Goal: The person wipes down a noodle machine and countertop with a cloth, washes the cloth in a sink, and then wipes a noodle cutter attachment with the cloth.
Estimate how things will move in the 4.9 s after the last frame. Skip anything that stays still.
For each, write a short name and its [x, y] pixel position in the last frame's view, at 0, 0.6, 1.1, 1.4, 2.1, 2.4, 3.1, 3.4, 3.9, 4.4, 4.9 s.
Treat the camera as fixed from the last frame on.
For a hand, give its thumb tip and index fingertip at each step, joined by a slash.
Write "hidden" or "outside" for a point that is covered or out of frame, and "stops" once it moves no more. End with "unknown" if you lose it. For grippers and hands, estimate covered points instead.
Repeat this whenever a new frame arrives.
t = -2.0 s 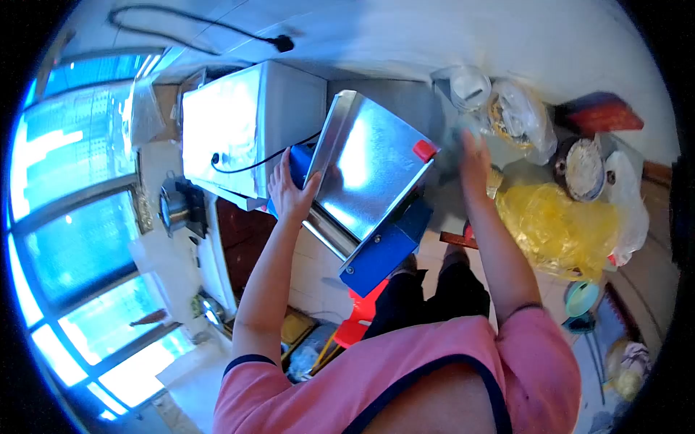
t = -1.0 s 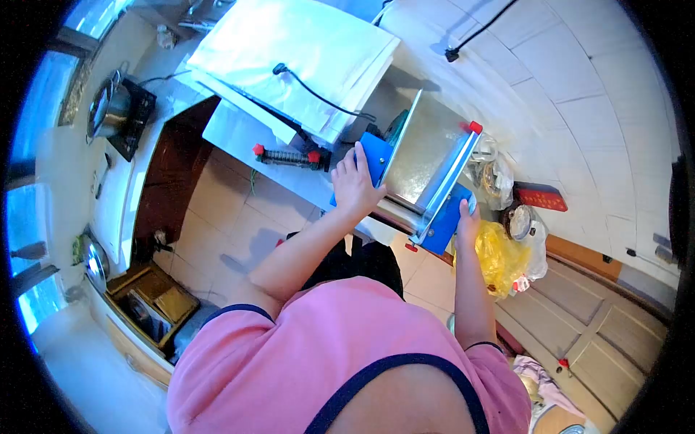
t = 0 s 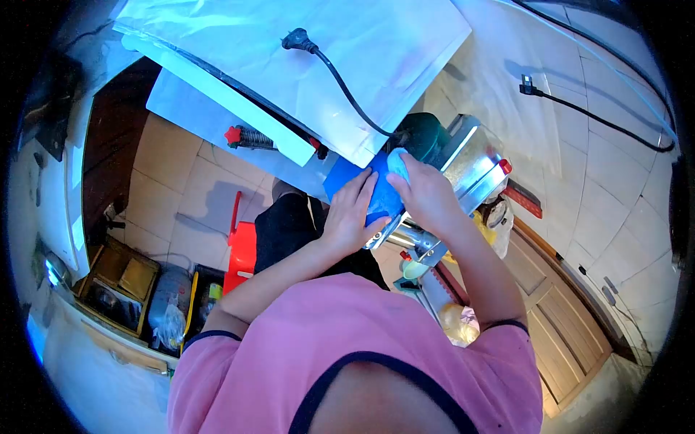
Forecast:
blue and steel noodle machine: [424, 187] [411, 194] [408, 194] [408, 196] [414, 193] [414, 192] [412, 197] [415, 196] [418, 193] [419, 190] [411, 189]
light blue cloth: [399, 165] [427, 117] [416, 139] [417, 141] [429, 127] [432, 131] [416, 157] [415, 139] [430, 127] [440, 107] [424, 123]
right hand: [393, 174]/[406, 159] [430, 127]/[422, 109] [429, 140]/[425, 139] [423, 144]/[419, 141] [441, 132]/[417, 104] [429, 141]/[437, 128] [423, 165]/[435, 155] [407, 131]/[414, 129] [446, 136]/[445, 122] [448, 112]/[440, 103] [394, 112]/[387, 107]

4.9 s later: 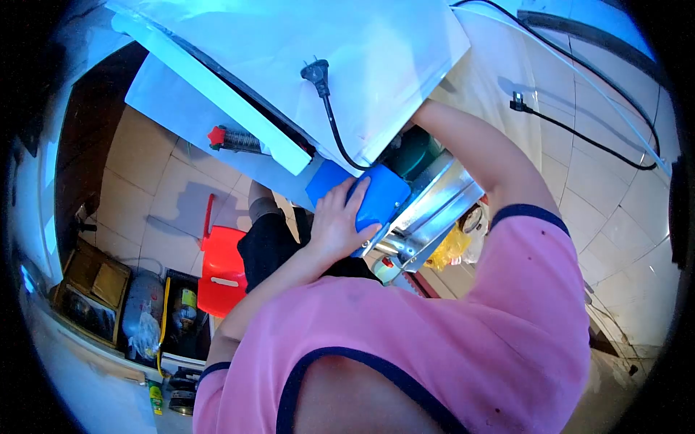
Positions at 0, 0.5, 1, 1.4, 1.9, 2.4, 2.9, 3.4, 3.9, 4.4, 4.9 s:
blue and steel noodle machine: [400, 197] [401, 197] [398, 200] [400, 201] [399, 199] [401, 203] [405, 202] [405, 204] [436, 229] [420, 208] [407, 194]
light blue cloth: [416, 132] [401, 142] [400, 165] [398, 152] [393, 155] [399, 156] [406, 158] [405, 168] [432, 207] [437, 155] [437, 140]
left hand: [374, 228]/[364, 178] [374, 226]/[364, 176] [375, 225]/[364, 176] [376, 225]/[365, 176] [376, 224]/[364, 176] [377, 224]/[364, 175] [379, 225]/[365, 176] [380, 225]/[360, 175] [396, 225]/[392, 189] [441, 166]/[445, 125] [417, 112]/[412, 111]
right hand: [382, 119]/[374, 113] [400, 134]/[383, 122] [420, 174]/[415, 169] [406, 155]/[405, 145] [401, 164]/[396, 150] [391, 128]/[376, 119] [420, 178]/[415, 172] [422, 176]/[416, 172] [435, 232]/[440, 201] [451, 247]/[462, 241] [445, 238]/[441, 234]

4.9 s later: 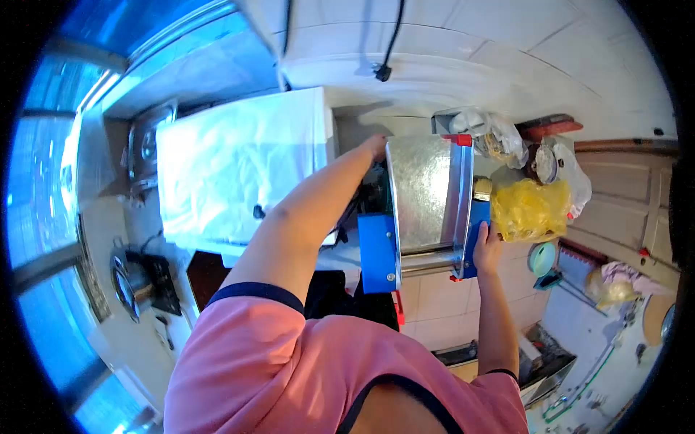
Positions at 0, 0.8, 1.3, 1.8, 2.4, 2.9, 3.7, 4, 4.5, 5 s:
blue and steel noodle machine: [421, 212] [422, 207] [437, 202] [452, 203] [441, 201] [423, 211] [418, 220] [418, 219] [422, 224] [412, 188]
light blue cloth: [395, 155] [427, 127] [427, 127] [422, 132] [417, 139] [400, 137] [360, 134] [321, 238] [359, 299] [358, 267]
left hand: [388, 139]/[389, 140] [422, 147]/[430, 130] [425, 140]/[431, 137] [395, 175]/[407, 180] [408, 138]/[421, 131] [375, 146]/[382, 139] [380, 125]/[379, 123] [338, 211]/[334, 216] [362, 275]/[363, 266] [353, 242]/[355, 236]
right hand: [484, 222]/[488, 218] [479, 239]/[484, 231] [477, 238]/[487, 230] [475, 240]/[485, 233] [476, 239]/[487, 230] [477, 237]/[483, 232] [480, 235]/[482, 233] [479, 244]/[475, 235] [476, 262]/[464, 253] [476, 223]/[466, 214]

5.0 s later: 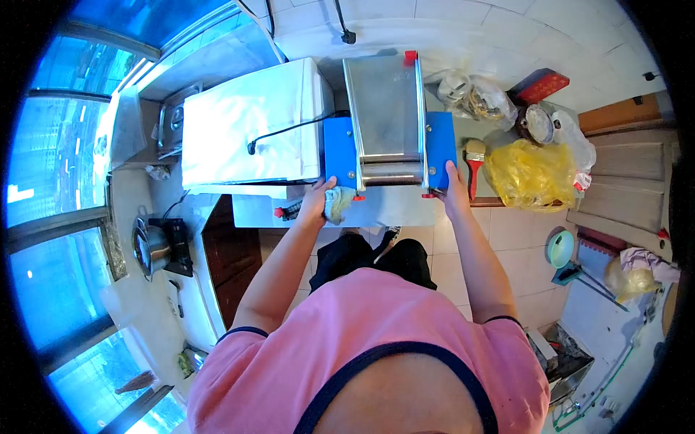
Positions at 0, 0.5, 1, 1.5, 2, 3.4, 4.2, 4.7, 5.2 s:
light blue cloth: [339, 203] [334, 216] [376, 205] [384, 192] [383, 196] [349, 57] [405, 204] [331, 195] [324, 259]
left hand: [333, 176]/[338, 175] [327, 191]/[338, 192] [366, 191]/[372, 181] [368, 182]/[365, 168] [369, 181]/[371, 177] [347, 180]/[341, 140] [328, 198]/[329, 176] [259, 203]/[265, 197] [291, 244]/[295, 232]
right hand: [451, 161]/[446, 159] [458, 177]/[470, 170] [395, 200]/[389, 199] [382, 191]/[392, 181] [380, 190]/[379, 179] [354, 60]/[355, 54] [404, 196]/[414, 184] [329, 201]/[331, 191] [324, 257]/[332, 254]

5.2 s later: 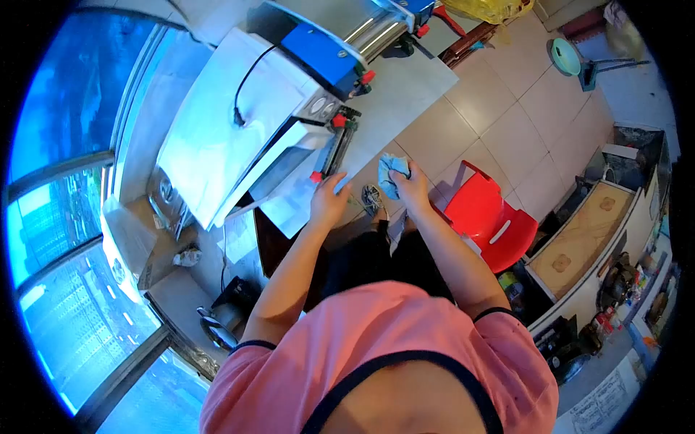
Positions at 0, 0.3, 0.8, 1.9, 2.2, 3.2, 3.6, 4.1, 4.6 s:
light blue cloth: [392, 175] [391, 119] [361, 99] [403, 53] [410, 53] [408, 57] [368, 83] [380, 88] [372, 123]
left hand: [349, 185]/[343, 172] [334, 170]/[323, 158] [344, 159]/[331, 145] [342, 160]/[326, 146] [342, 160]/[324, 144] [347, 95]/[333, 83] [361, 95]/[340, 79] [383, 103]/[353, 88] [381, 125]/[367, 117]
right hand: [391, 171]/[396, 165] [395, 118]/[402, 109] [367, 106]/[361, 96] [403, 77]/[401, 64] [416, 71]/[409, 55] [408, 65]/[409, 46] [374, 79]/[367, 72] [383, 84]/[377, 71] [402, 118]/[394, 100]

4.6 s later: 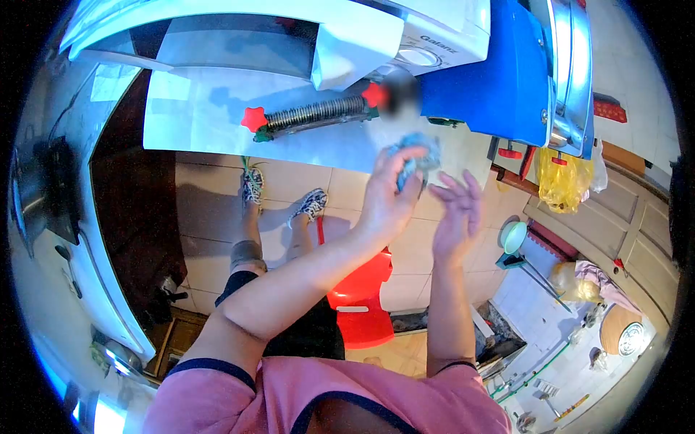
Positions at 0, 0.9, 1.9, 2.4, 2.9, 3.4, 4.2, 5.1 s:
light blue cloth: [416, 158] [433, 116] [516, 46] [504, 57] [457, 113] [428, 96] [422, 95] [422, 103]
left hand: [424, 177]/[419, 144] [433, 142]/[437, 111] [514, 114]/[514, 63] [502, 110]/[491, 63] [472, 156]/[460, 117] [445, 121]/[430, 90] [438, 122]/[429, 98] [433, 117]/[421, 93]
right hand: [450, 200]/[464, 173] [446, 159]/[462, 142] [441, 159]/[458, 143] [443, 159]/[460, 143] [437, 158]/[458, 142] [445, 157]/[461, 139] [445, 161]/[462, 141] [446, 164]/[463, 147]

